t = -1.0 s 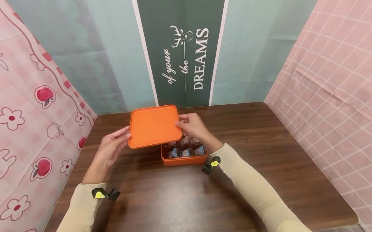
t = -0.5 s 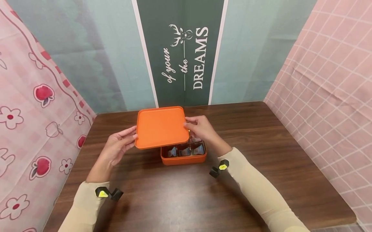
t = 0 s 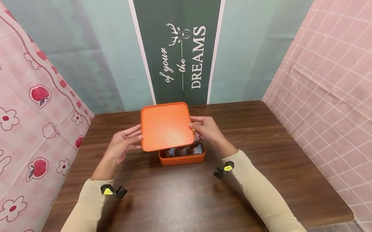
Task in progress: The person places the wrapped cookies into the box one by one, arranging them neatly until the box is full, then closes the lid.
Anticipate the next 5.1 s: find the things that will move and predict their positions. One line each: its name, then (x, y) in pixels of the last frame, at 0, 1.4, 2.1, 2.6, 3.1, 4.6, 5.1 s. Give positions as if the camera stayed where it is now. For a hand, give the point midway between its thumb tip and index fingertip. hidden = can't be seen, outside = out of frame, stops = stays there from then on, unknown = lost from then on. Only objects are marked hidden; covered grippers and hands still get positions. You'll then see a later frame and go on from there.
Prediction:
orange square lid: (167, 126) (168, 122) (178, 130) (181, 134) (182, 137) stops
left hand: (143, 131) (146, 127) (155, 134) (158, 140) (160, 144) stops
right hand: (192, 121) (200, 120) (202, 126) (203, 132) (204, 136) (199, 121) (202, 120)

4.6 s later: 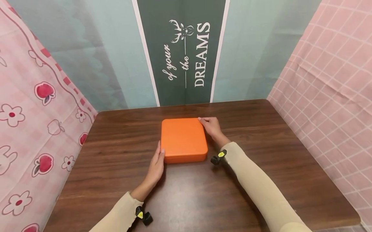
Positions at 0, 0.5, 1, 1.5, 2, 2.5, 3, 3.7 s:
orange square lid: (184, 137) (184, 137) (184, 137) (184, 137) (184, 137) (184, 137) (185, 137) (191, 142)
orange cookie box: (184, 144) (184, 144) (184, 144) (184, 144) (184, 144) (184, 144) (185, 143) (191, 149)
left hand: (164, 146) (162, 144) (165, 126) (167, 122) (166, 122) (165, 129) (165, 131) (171, 137)
right hand: (202, 119) (205, 118) (212, 139) (209, 145) (209, 144) (206, 128) (205, 127) (213, 133)

